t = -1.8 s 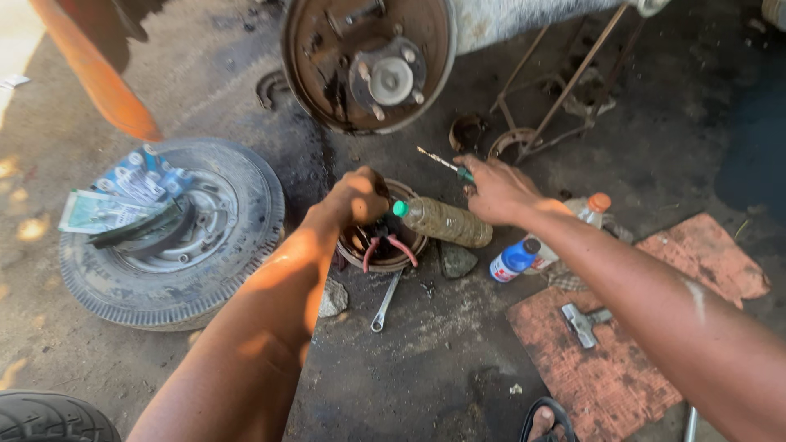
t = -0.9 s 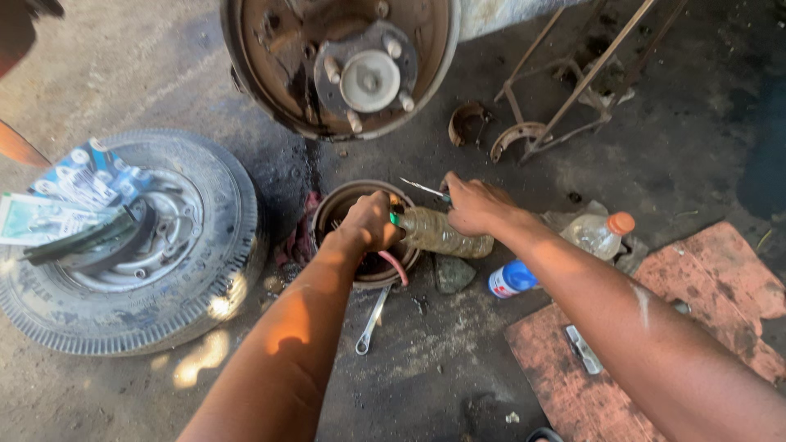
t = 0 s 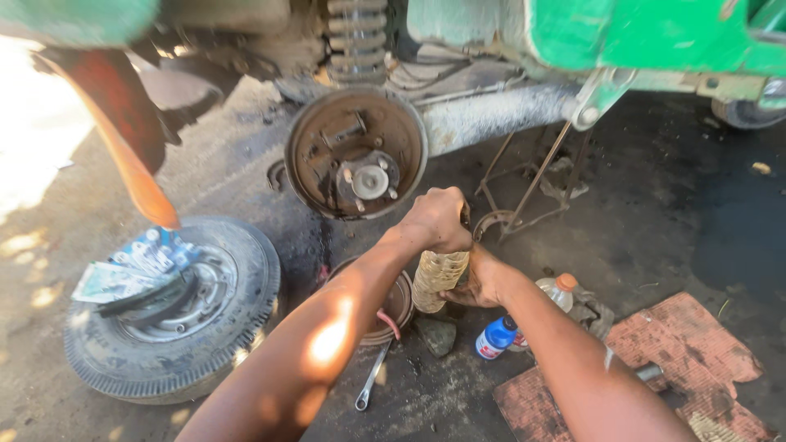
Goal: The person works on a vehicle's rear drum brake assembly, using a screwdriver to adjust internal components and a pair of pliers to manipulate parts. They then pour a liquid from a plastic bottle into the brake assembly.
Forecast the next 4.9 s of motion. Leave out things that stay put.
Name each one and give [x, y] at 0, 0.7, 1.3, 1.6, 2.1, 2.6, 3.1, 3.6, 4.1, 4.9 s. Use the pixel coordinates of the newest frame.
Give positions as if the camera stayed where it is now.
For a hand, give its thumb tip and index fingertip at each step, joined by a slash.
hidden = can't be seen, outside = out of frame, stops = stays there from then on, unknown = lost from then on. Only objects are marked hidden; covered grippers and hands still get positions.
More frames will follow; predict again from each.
dirty plastic bottle with green cap: [440, 273] [554, 130] [490, 48] [491, 37] [498, 31] [488, 31] [482, 29] [473, 28] [477, 30] [492, 27]
green-handled screwdriver: [454, 275] [470, 298] stops
left hand: [458, 237]/[454, 225] [352, 168]/[346, 115] [345, 162]/[339, 147] [348, 150]/[353, 131] [351, 158]/[369, 136] [339, 155]/[346, 127] [336, 148]/[335, 125] [316, 143]/[289, 131] [297, 143]/[298, 146] [339, 146]/[348, 114]
right hand: [456, 238]/[436, 269] [509, 117]/[514, 101] [447, 85]/[482, 48] [454, 77]/[482, 37] [450, 69]/[482, 31] [436, 70]/[472, 30] [433, 70]/[485, 33] [420, 72]/[470, 26] [423, 74]/[475, 30] [437, 67]/[495, 20]

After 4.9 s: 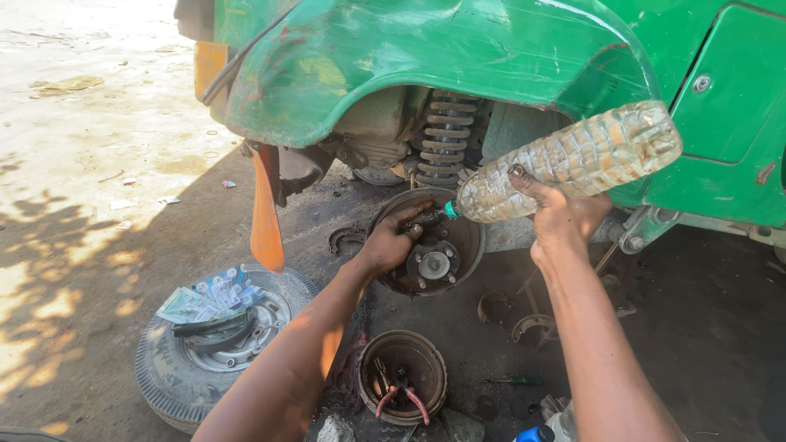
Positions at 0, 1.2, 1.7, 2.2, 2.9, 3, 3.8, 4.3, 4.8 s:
dirty plastic bottle with green cap: [566, 162] [556, 158] [545, 158] [542, 156] [557, 151] [559, 148] [568, 149] [546, 153] [534, 152]
left hand: [424, 226]/[434, 201] [422, 222]/[426, 207] [407, 236]/[422, 210] [420, 227]/[423, 210] [423, 210]/[434, 206] [422, 209]/[436, 203] [419, 234]/[419, 212] [392, 242]/[398, 218] [389, 226]/[401, 218]
right hand: [518, 181]/[568, 153] [511, 183]/[546, 156] [500, 185]/[531, 152] [498, 188]/[528, 154] [507, 175]/[553, 147] [515, 172]/[547, 145] [518, 176]/[570, 154] [502, 178]/[555, 152] [506, 180]/[539, 146]

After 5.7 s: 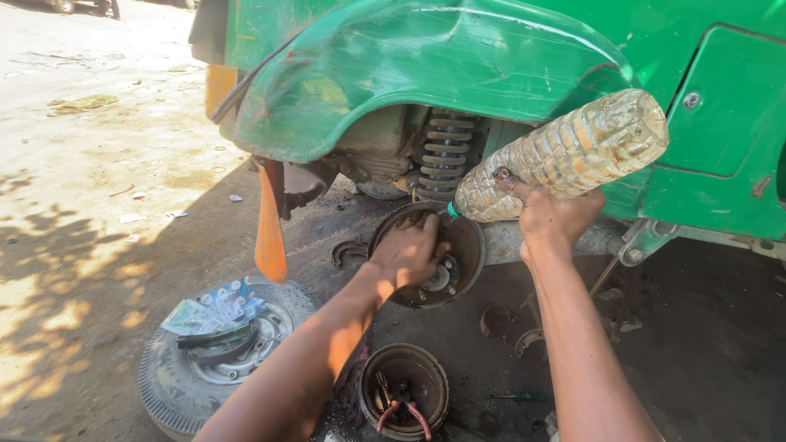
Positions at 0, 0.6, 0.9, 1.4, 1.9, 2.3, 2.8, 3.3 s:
dirty plastic bottle with green cap: [560, 156] [577, 156] [566, 153] [563, 157] [565, 154] [562, 157] [553, 160] [543, 174]
left hand: [448, 241]/[437, 210] [457, 243]/[445, 212] [440, 239]/[430, 215] [409, 249]/[393, 230] [408, 252]/[431, 211] [435, 252]/[458, 229] [399, 255]/[411, 230] [444, 235]/[441, 208]
right hand: [535, 186]/[558, 150] [534, 183]/[592, 169] [525, 181]/[556, 149] [512, 177]/[554, 153] [537, 191]/[561, 147] [534, 184]/[567, 153] [524, 189]/[563, 157] [504, 194]/[551, 169]

